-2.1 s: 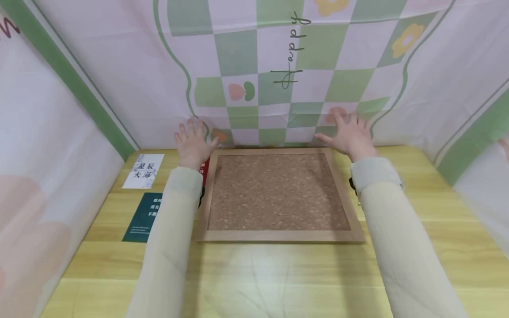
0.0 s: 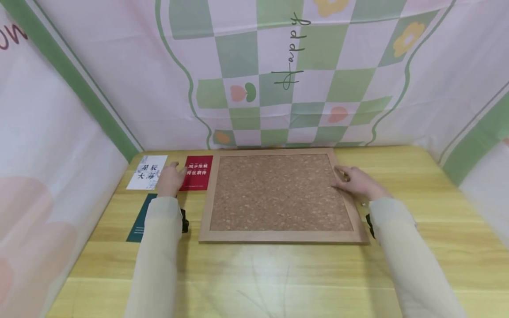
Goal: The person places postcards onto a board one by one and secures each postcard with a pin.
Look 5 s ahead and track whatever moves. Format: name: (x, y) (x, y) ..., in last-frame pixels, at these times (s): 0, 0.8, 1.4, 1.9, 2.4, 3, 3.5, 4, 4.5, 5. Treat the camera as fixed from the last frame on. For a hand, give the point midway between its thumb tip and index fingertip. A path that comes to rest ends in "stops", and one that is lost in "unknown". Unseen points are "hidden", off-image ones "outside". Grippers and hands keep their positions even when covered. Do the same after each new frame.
red postcard: (196, 172) (196, 172) (197, 172) (197, 172) (197, 173) (194, 171) (197, 167) (203, 157) (219, 163) (232, 175)
left hand: (192, 166) (197, 172) (201, 175) (200, 178) (200, 179) (197, 174) (190, 163) (194, 155) (212, 159) (224, 170)

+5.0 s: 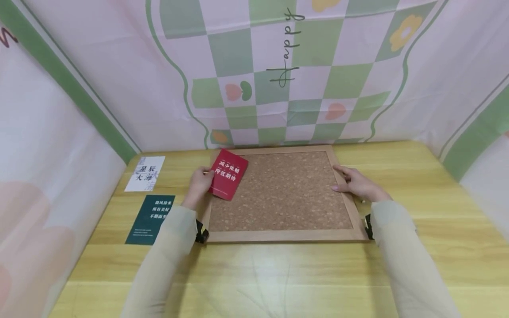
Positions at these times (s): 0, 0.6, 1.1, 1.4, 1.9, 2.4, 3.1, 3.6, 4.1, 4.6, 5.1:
red postcard: (227, 175) (235, 184) (236, 188) (236, 188) (236, 188) (235, 191) (234, 194) (234, 196) (233, 197) (231, 201) (229, 203)
left hand: (222, 170) (233, 181) (235, 185) (239, 183) (245, 179) (242, 182) (241, 184) (241, 185) (240, 187) (237, 190) (237, 192)
right hand: (342, 175) (342, 175) (342, 174) (342, 174) (343, 175) (343, 175) (343, 175) (343, 175) (344, 175) (366, 174) (384, 186)

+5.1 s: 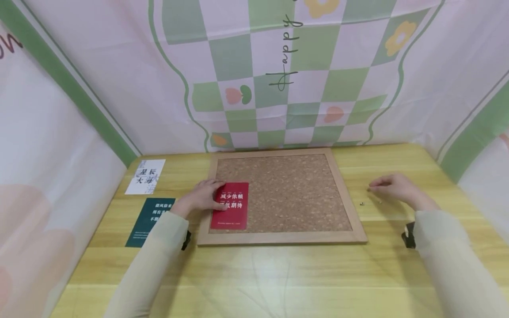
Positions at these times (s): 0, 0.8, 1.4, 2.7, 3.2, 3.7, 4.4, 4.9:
small metal thumbtack: (379, 202) hidden hidden (376, 201) (369, 194) (354, 175) (311, 152) (281, 150)
left hand: (237, 194) (235, 191) (234, 189) (232, 185) stops
right hand: (382, 187) (387, 200) (387, 202) (386, 203) (379, 192) (363, 174) (322, 151) (293, 148)

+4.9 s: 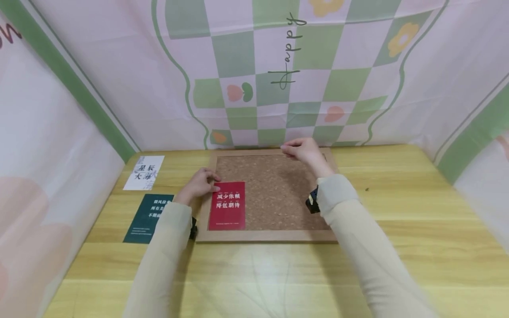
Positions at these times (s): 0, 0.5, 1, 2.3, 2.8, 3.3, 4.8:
small metal thumbtack: (282, 148) (258, 165) (241, 180) (231, 184) stops
right hand: (293, 147) (268, 162) (251, 177) (241, 181) stops

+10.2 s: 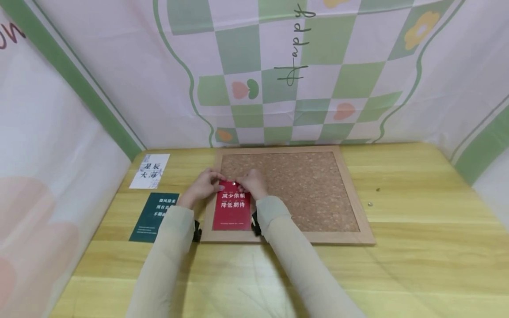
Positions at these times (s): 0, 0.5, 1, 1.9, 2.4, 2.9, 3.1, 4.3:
right hand: (248, 183) (247, 181) (245, 175) (298, 147) (327, 158) (346, 165) (351, 166) (357, 180)

